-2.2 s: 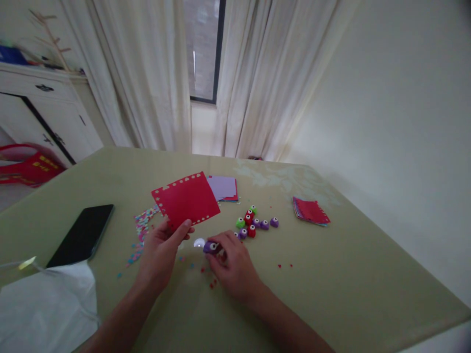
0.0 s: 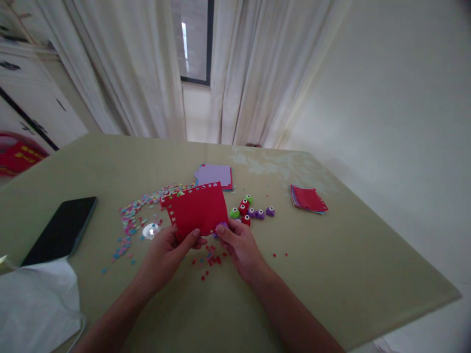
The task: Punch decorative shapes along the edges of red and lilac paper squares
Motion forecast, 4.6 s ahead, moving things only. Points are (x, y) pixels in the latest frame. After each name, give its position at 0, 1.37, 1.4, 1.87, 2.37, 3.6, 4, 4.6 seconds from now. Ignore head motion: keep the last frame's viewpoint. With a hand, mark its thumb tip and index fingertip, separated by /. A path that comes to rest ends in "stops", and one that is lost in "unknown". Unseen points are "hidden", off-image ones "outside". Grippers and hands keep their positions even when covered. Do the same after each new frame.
red paper square with punched edges: (197, 210) (145, 190) (141, 189) (158, 192) (178, 195) hidden (184, 218) (185, 221)
purple craft punch: (222, 228) (213, 232) (215, 231) hidden hidden (218, 228) stops
purple craft punch: (194, 196) (194, 196) (194, 196) (202, 214) (214, 240) (218, 244) (217, 244) (221, 240)
left hand: (203, 230)/(202, 231) (165, 208)/(163, 209) (162, 207)/(160, 208) (155, 206)/(158, 209) (181, 213)/(176, 214) unknown
right hand: (215, 227)/(213, 227) (204, 233)/(209, 228) (207, 231)/(211, 225) (193, 206)/(191, 196) (211, 242)/(209, 231) (209, 251)/(212, 237) (207, 255)/(211, 239) (220, 239)/(215, 235)

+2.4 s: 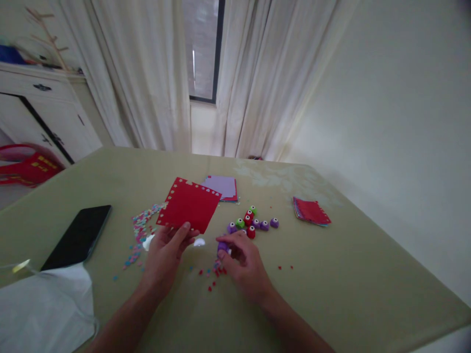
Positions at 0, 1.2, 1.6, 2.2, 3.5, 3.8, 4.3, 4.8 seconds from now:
red paper square with punched edges: (190, 205) hidden (194, 227) (195, 230) (202, 233) (204, 234) (191, 222) (152, 199)
purple craft punch: (223, 248) (227, 252) (226, 252) (230, 249) (231, 249) (232, 249) (245, 236) (251, 236)
right hand: (219, 252)/(217, 240) (219, 259)/(220, 246) (217, 263)/(220, 249) (229, 248)/(222, 245) (230, 245)/(226, 249) (230, 245)/(230, 251) (241, 231)/(240, 231) (251, 231)/(252, 231)

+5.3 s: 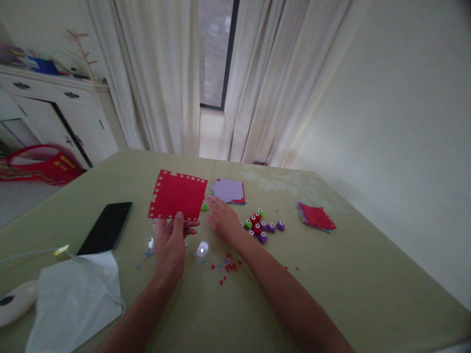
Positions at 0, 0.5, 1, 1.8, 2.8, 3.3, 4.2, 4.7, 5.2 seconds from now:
red paper square with punched edges: (178, 196) (201, 200) (224, 218) (222, 217) (228, 222) (232, 224) (222, 218) (174, 196) (171, 192)
green craft punch: (205, 207) (217, 228) (241, 246) (242, 246) (240, 248) (241, 249) (247, 246) (259, 243) (260, 243)
left hand: (186, 211)/(181, 210) (203, 217)/(198, 219) (228, 235)/(222, 238) (228, 238)/(223, 242) (233, 245)/(232, 247) (235, 247)/(234, 248) (228, 237)/(225, 241) (186, 211)/(183, 216) (184, 209)/(181, 212)
right hand: (207, 217)/(206, 200) (213, 235)/(213, 222) (230, 254)/(237, 240) (232, 254)/(240, 242) (238, 249)/(232, 245) (239, 248)/(230, 246) (241, 246)/(241, 242) (256, 242)/(256, 239) (195, 215)/(191, 205)

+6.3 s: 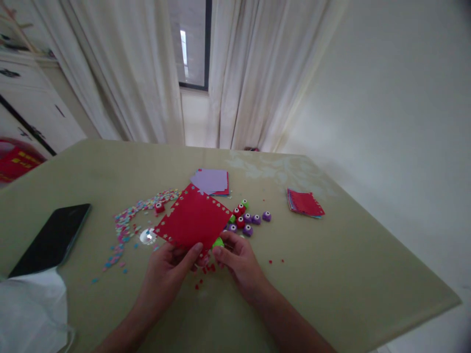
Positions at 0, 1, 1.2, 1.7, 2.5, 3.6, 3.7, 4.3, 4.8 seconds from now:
red paper square with punched edges: (193, 219) (201, 220) (207, 222) (208, 223) (206, 223) (152, 204) (148, 203) (188, 218) (194, 225)
green craft punch: (218, 244) (217, 247) (217, 248) (216, 250) (216, 250) (257, 243) stops
red craft punch: (160, 208) (160, 208) (160, 208) (160, 208) (160, 208) hidden hidden (217, 244) (223, 245)
left hand: (206, 245)/(200, 247) (207, 250)/(206, 247) (208, 251)/(208, 248) (209, 251)/(210, 248) (206, 246)/(206, 245) (168, 224)/(167, 230) (165, 223)/(164, 233) (196, 239)/(193, 246) (206, 247)/(205, 252)
right hand: (213, 248)/(213, 241) (210, 252)/(208, 240) (212, 251)/(211, 251) (212, 249)/(211, 254) (209, 255)/(208, 243) unknown

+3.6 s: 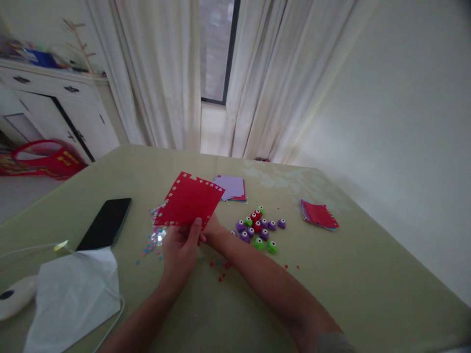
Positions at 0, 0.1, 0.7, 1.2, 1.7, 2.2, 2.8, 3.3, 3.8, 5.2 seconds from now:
red paper square with punched edges: (189, 201) (187, 200) (216, 217) (220, 224) (226, 226) (227, 225) (211, 212) (207, 208) (229, 223) (213, 194)
red craft punch: hidden hidden (244, 239) (251, 240) (250, 242) (249, 244) (250, 242) (239, 252) hidden hidden
bunch of red, green and purple craft punches: (258, 223) (258, 223) (258, 223) (258, 223) (258, 223) (258, 223) (258, 223) (258, 223) (258, 223) (227, 229)
left hand: (202, 219)/(199, 225) (200, 218)/(197, 227) (223, 235)/(219, 242) (231, 244)/(229, 248) (235, 247)/(234, 245) (235, 247)/(234, 241) (222, 230)/(217, 239) (215, 224)/(207, 231) (231, 243)/(226, 242) (224, 238)/(218, 214)

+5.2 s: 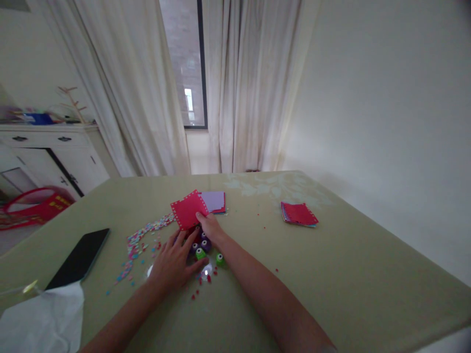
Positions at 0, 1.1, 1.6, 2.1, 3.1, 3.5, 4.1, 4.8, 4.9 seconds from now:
red paper square with punched edges: (190, 210) (241, 204) (213, 215) (192, 236) (185, 254) (189, 253) stops
bunch of red, green and purple craft punches: (202, 242) (171, 237) (177, 224) (171, 222) stops
left hand: (203, 253)/(197, 230) (207, 247)/(210, 232) (195, 241)/(196, 225) (187, 247)/(183, 260) (169, 238)/(173, 238) (171, 240)/(172, 236) (172, 240)/(172, 233) stops
right hand: (191, 210)/(187, 215) (245, 207)/(243, 213) (219, 218)/(222, 230) (213, 234)/(211, 253) (203, 254)/(209, 275) (208, 251)/(211, 267) (209, 249)/(212, 264) stops

